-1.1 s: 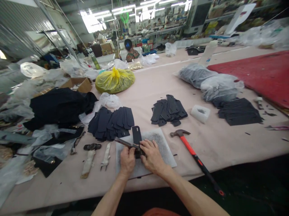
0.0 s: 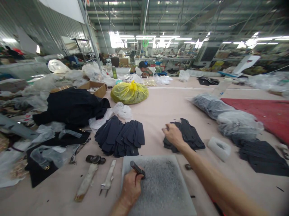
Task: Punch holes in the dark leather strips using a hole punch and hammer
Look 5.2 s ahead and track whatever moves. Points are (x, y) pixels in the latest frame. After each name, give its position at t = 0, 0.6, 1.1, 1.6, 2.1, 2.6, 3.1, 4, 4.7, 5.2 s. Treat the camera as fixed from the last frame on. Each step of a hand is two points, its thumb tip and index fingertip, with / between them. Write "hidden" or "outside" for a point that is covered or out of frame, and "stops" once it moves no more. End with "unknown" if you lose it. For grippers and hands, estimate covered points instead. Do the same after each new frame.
dark leather strip: hidden (140, 134) (152, 134) (155, 189) (153, 192) (156, 194) stops
metal hole punch: (138, 169) (138, 169) (138, 170) (131, 166) (144, 162) (146, 160) (145, 162) (151, 163) (153, 164) (153, 159)
claw hammer with red and black handle: (208, 193) (208, 193) (208, 193) (208, 193) (208, 193) (208, 193) (208, 193) (216, 205) (201, 183) (203, 175)
left hand: (139, 174)/(144, 171) (140, 174)/(144, 171) (140, 174)/(144, 171) (138, 171)/(140, 169) (148, 166)/(151, 165) (150, 165)/(152, 164) (150, 165)/(152, 164) (151, 167)/(152, 166) stops
right hand: (163, 129)/(165, 126) (140, 136)/(143, 134) (152, 135)/(152, 132) (161, 198)/(157, 177) (159, 199)/(157, 182) (157, 197)/(156, 175) (157, 196)/(156, 174) (215, 205)/(219, 210) (206, 185)/(214, 197) (203, 184)/(211, 193)

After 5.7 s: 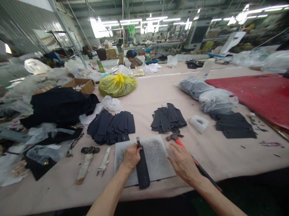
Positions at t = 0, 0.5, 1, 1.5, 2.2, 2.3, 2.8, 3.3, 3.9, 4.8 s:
dark leather strip: (142, 167) (142, 165) (139, 146) (139, 144) (139, 143) (139, 143) (139, 144) (139, 144) (139, 144) hidden
metal hole punch: (138, 143) (125, 136) (129, 147) (132, 148) (135, 150) (134, 149) (140, 150) (140, 152) (141, 151) hidden
claw hammer with red and black handle: (192, 158) (192, 158) (192, 158) (192, 158) (192, 158) (192, 158) (192, 158) (183, 161) (201, 128) hidden
left hand: (138, 148)/(140, 147) (131, 140)/(132, 141) (134, 152)/(136, 151) (138, 152)/(141, 150) (139, 152)/(141, 150) (138, 152)/(141, 150) (140, 153)/(143, 150) (139, 154)/(142, 152) (139, 154)/(142, 153) unknown
right hand: (171, 159)/(168, 149) (144, 189)/(141, 163) (139, 164)/(139, 143) (146, 158)/(142, 147) (146, 157)/(143, 147) (147, 157)/(143, 147) (172, 152)/(171, 144) (181, 157)/(182, 163) (186, 147)/(192, 154) unknown

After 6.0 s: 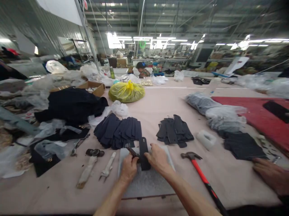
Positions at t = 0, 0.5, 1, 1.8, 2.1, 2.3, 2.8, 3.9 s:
dark leather strip: (144, 154) (144, 153) (155, 138) (150, 148) (147, 152) (142, 151) (137, 152) (132, 161)
left hand: (135, 157)/(138, 155) (133, 157)/(136, 156) (134, 156)/(136, 155) (132, 160)/(130, 160) (130, 161)/(130, 162) (134, 160)/(135, 163) (132, 166)/(133, 168) (137, 177)/(142, 181)
right hand: (147, 153)/(150, 147) (142, 151)/(144, 142) (155, 132)/(156, 132) unknown

